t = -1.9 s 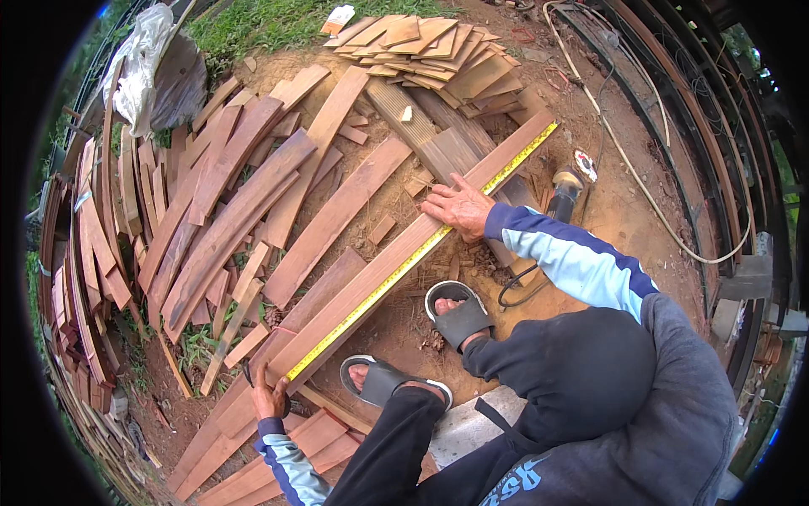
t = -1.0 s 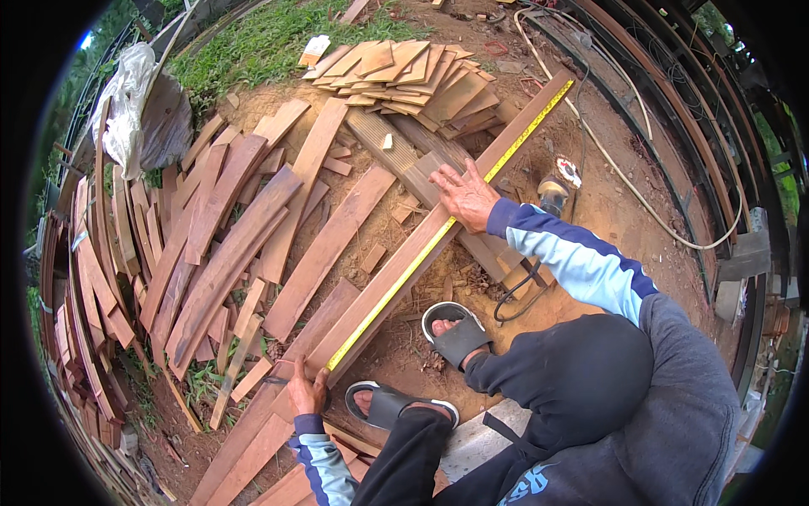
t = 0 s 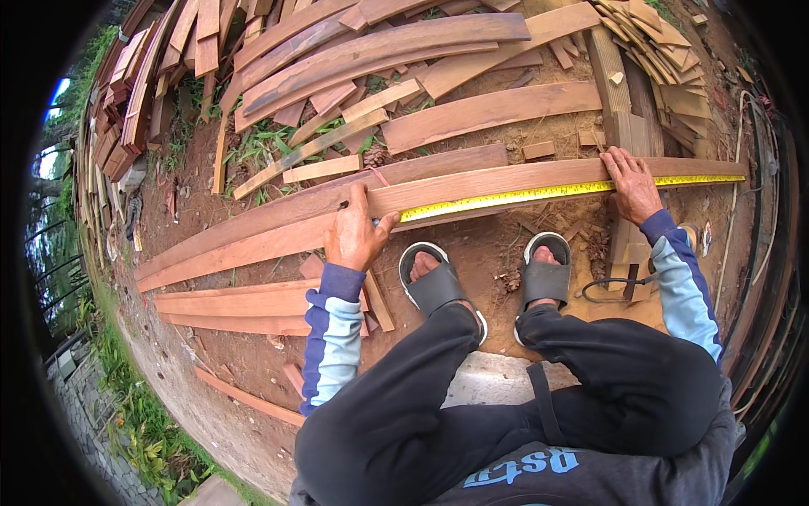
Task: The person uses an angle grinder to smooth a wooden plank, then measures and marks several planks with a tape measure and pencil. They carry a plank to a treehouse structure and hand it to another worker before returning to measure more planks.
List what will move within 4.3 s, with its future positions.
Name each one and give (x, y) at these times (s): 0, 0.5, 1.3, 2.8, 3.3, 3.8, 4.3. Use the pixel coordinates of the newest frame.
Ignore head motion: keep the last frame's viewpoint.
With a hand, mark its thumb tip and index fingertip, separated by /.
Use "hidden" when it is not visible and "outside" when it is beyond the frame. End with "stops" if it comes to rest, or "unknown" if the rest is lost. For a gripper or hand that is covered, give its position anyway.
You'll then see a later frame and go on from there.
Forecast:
tape measure with black case and yellow blade: (378, 229) (372, 244) (366, 239) (362, 239) (299, 256) (305, 257) (299, 263)
reddish wooden plank: (531, 177) (538, 177) (538, 176) (536, 178) (542, 177) (549, 176) (561, 179)
left hand: (393, 215)/(364, 192) (396, 217)/(388, 219) (394, 216)/(389, 219) (375, 214)/(380, 215) (323, 241)/(332, 240) (328, 242)/(331, 246) (318, 247)/(321, 254)
right hand: (624, 190)/(607, 154) (635, 187)/(618, 152) (633, 190)/(618, 153) (605, 194)/(591, 154) (605, 193)/(592, 153) (607, 194)/(593, 154) (596, 196)/(582, 155)

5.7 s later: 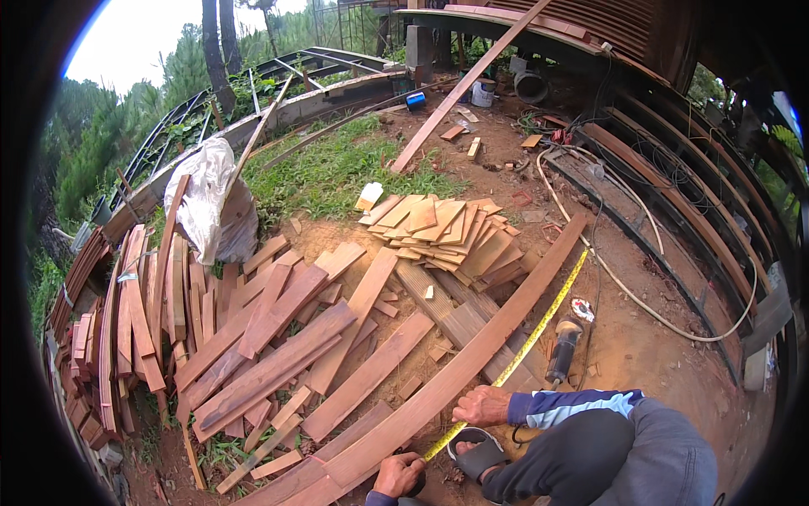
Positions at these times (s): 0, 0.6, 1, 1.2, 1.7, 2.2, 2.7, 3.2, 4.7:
tape measure with black case and yellow blade: (416, 477) (418, 484) (427, 483) (426, 491) (449, 473) (447, 472) (419, 490) (380, 491) outside
reddish wooden plank: (478, 354) (478, 354) (478, 354) (478, 354) (478, 354) (478, 354) (478, 354) (466, 367) (363, 464)
left hand: (423, 461)/(422, 461) (425, 471)/(427, 473) (434, 470)/(433, 468) (437, 471)/(429, 472) (462, 476)/(450, 464) (449, 468)/(450, 462) (412, 461)/(419, 470) (353, 472)/(373, 475) outside
right hand: (460, 420)/(467, 411) (455, 447)/(453, 442) (457, 459)/(458, 448) (458, 464)/(458, 452) (471, 456)/(456, 452) (466, 457)/(447, 456) (465, 401)/(443, 385) (494, 360)/(465, 340) (540, 315)/(515, 300)

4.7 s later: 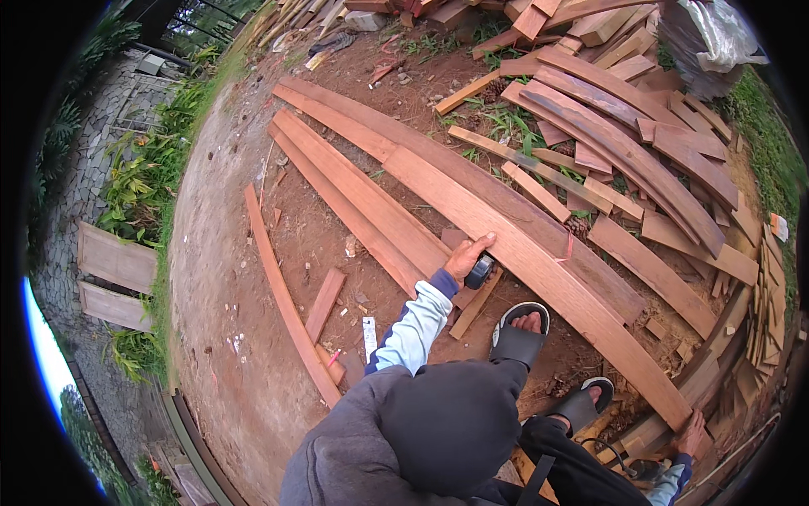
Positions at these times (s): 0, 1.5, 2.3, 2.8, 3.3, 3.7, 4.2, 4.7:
tape measure with black case and yellow blade: (479, 271) (404, 276) (369, 286) (366, 301) (329, 324) (481, 301) (587, 377) (564, 348)
reddish wooden plank: (537, 272) (407, 239) (352, 219) (360, 217) stops
long reddish wooden plank: (360, 137) (360, 137) (360, 137) (482, 213) (529, 210) (608, 284) (673, 329) (673, 329)
left hand: (491, 235)/(496, 253) (396, 244)/(407, 246) (367, 257)/(372, 264) (367, 274)/(366, 277) (323, 296)/(329, 300) (493, 305)/(499, 280) (578, 400)/(622, 355) (577, 347)/(571, 348)
right hand: (678, 440)/(697, 413) (541, 332)/(554, 321) (514, 307)/(519, 300) (581, 322)/(594, 290) (635, 360)/(647, 311) (696, 422)/(714, 396) (591, 374)/(591, 364) (631, 368)/(631, 367)

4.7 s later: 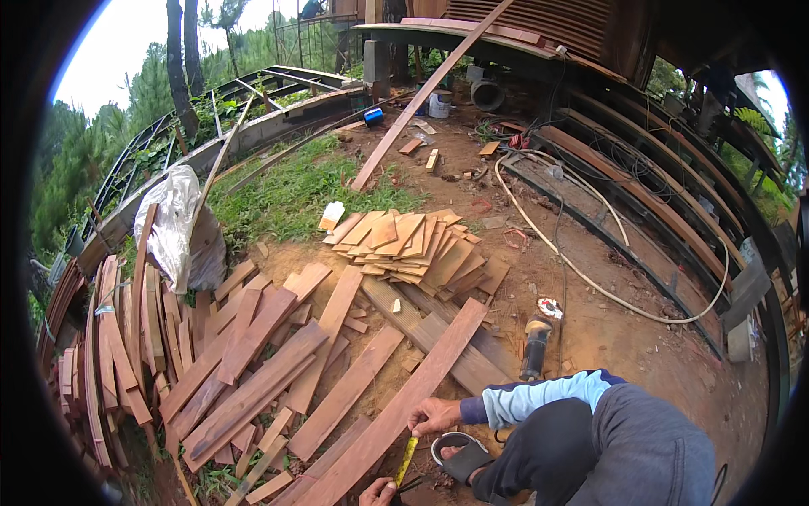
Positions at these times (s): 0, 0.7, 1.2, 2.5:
tape measure with black case and yellow blade: (391, 497) (370, 498) (356, 497) outside
left hand: (390, 487)/(394, 488) outside (360, 485)/(360, 487) (336, 495)/(337, 499)
right hand: (413, 433)/(415, 429) (469, 317)/(471, 316) (494, 302)/(493, 302) (495, 306)/(494, 301)

